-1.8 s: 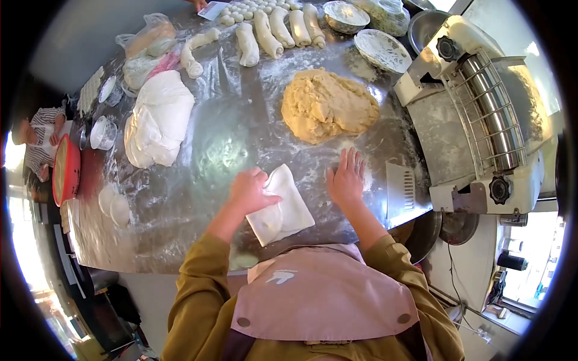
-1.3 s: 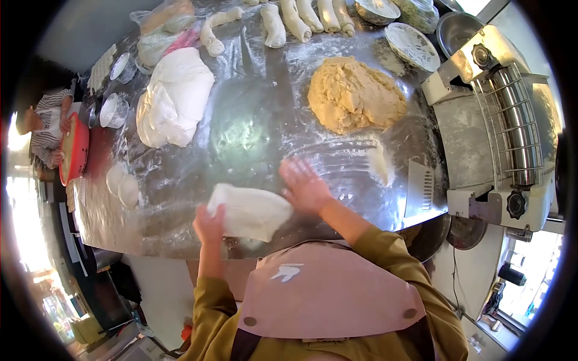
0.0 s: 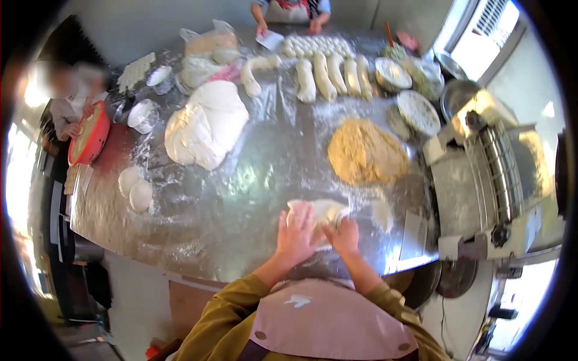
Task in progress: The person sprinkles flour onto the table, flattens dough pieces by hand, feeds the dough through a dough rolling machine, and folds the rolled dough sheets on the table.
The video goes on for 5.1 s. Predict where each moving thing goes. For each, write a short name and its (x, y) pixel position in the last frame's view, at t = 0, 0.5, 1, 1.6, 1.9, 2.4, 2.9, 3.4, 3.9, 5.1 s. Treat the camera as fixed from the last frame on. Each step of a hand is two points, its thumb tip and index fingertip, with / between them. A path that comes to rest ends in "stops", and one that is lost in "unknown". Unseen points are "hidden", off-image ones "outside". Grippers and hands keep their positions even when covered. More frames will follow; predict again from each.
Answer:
white dough sheet: (321, 219) (323, 215) (322, 208) (529, 135) (538, 153) (512, 171) (509, 172) (505, 177) (471, 189) (435, 197)
left hand: (319, 235)/(309, 206) (326, 235)/(317, 207) (320, 240)/(303, 212) (320, 243)/(313, 221) (337, 237)/(328, 217) (413, 219)/(414, 198) (461, 185)/(460, 187) (476, 179)/(475, 182) (456, 178)/(464, 180) (389, 189)/(398, 191)
right hand: (325, 225)/(339, 222) (326, 221)/(339, 224) (328, 201)/(341, 198) (550, 107)/(547, 103) (554, 135)/(555, 135) (531, 170)/(533, 163) (541, 243)/(543, 238) (495, 286)/(497, 281) (466, 286)/(465, 285) (481, 192)/(474, 175)

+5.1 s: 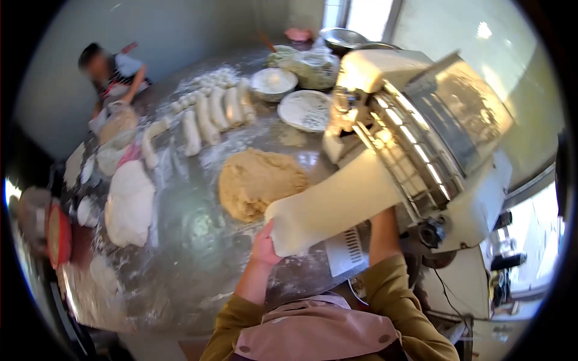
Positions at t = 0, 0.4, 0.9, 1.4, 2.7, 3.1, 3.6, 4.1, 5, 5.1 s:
white dough sheet: (334, 206) (306, 223) (218, 276) (212, 281) (223, 275) (158, 274) (248, 263) (246, 262) (246, 256) (242, 257)
left hand: (272, 220)/(288, 215) (238, 244)/(256, 237) (163, 289)/(177, 281) (194, 280)/(200, 276) (210, 269)/(200, 260) (148, 279)/(152, 278) (232, 271)/(225, 259) (244, 278)/(226, 251) (241, 283)/(219, 257) (235, 283)/(210, 259)
right hand: (403, 171)/(388, 154) (390, 184)/(364, 164) (294, 230)/(267, 223) (235, 255)/(224, 255) (250, 247)/(256, 230) (220, 308)/(207, 295) (257, 253)/(267, 242) (249, 259)/(264, 258) (239, 256)/(254, 250) (237, 253)/(249, 248)

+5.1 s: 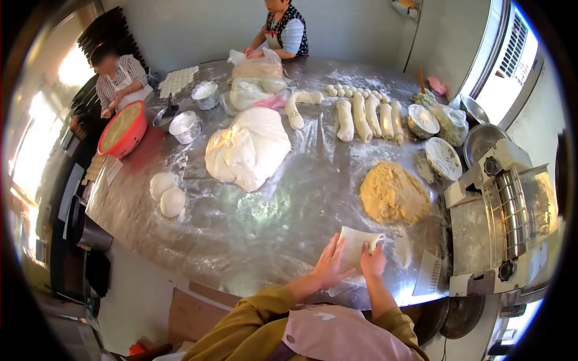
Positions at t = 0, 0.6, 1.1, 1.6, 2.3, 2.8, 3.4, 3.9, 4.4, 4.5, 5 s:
white dough sheet: (357, 249) (450, 190) (549, 189) (521, 214) (516, 217) (511, 222) (472, 237) (460, 240) (436, 238) (423, 243) (344, 258)
left hand: (354, 269)/(343, 238) (343, 274)/(340, 252) (343, 269)/(338, 249) (386, 264)/(380, 244) (480, 225)/(481, 230) (488, 218)/(492, 220) (461, 225)/(469, 228) (438, 228)/(444, 229) (402, 231)/(409, 232) (386, 235)/(394, 236) (302, 253)/(293, 245)
right hand: (365, 244)/(374, 244) (476, 166)/(482, 159) unknown

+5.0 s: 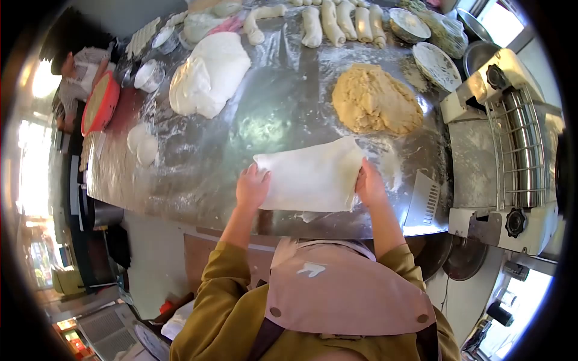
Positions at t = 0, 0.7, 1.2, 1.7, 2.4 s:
white dough sheet: (310, 177) (310, 177) (323, 175) (332, 175) (359, 174)
left hand: (267, 174)/(258, 166) (272, 181)/(260, 164) (282, 174)/(267, 156) (292, 167)/(276, 152) (328, 169)/(308, 153)
right hand: (362, 160)/(352, 154) (350, 172)/(361, 154) (351, 175)/(358, 156) (352, 176)/(359, 156) (363, 166)/(361, 155)

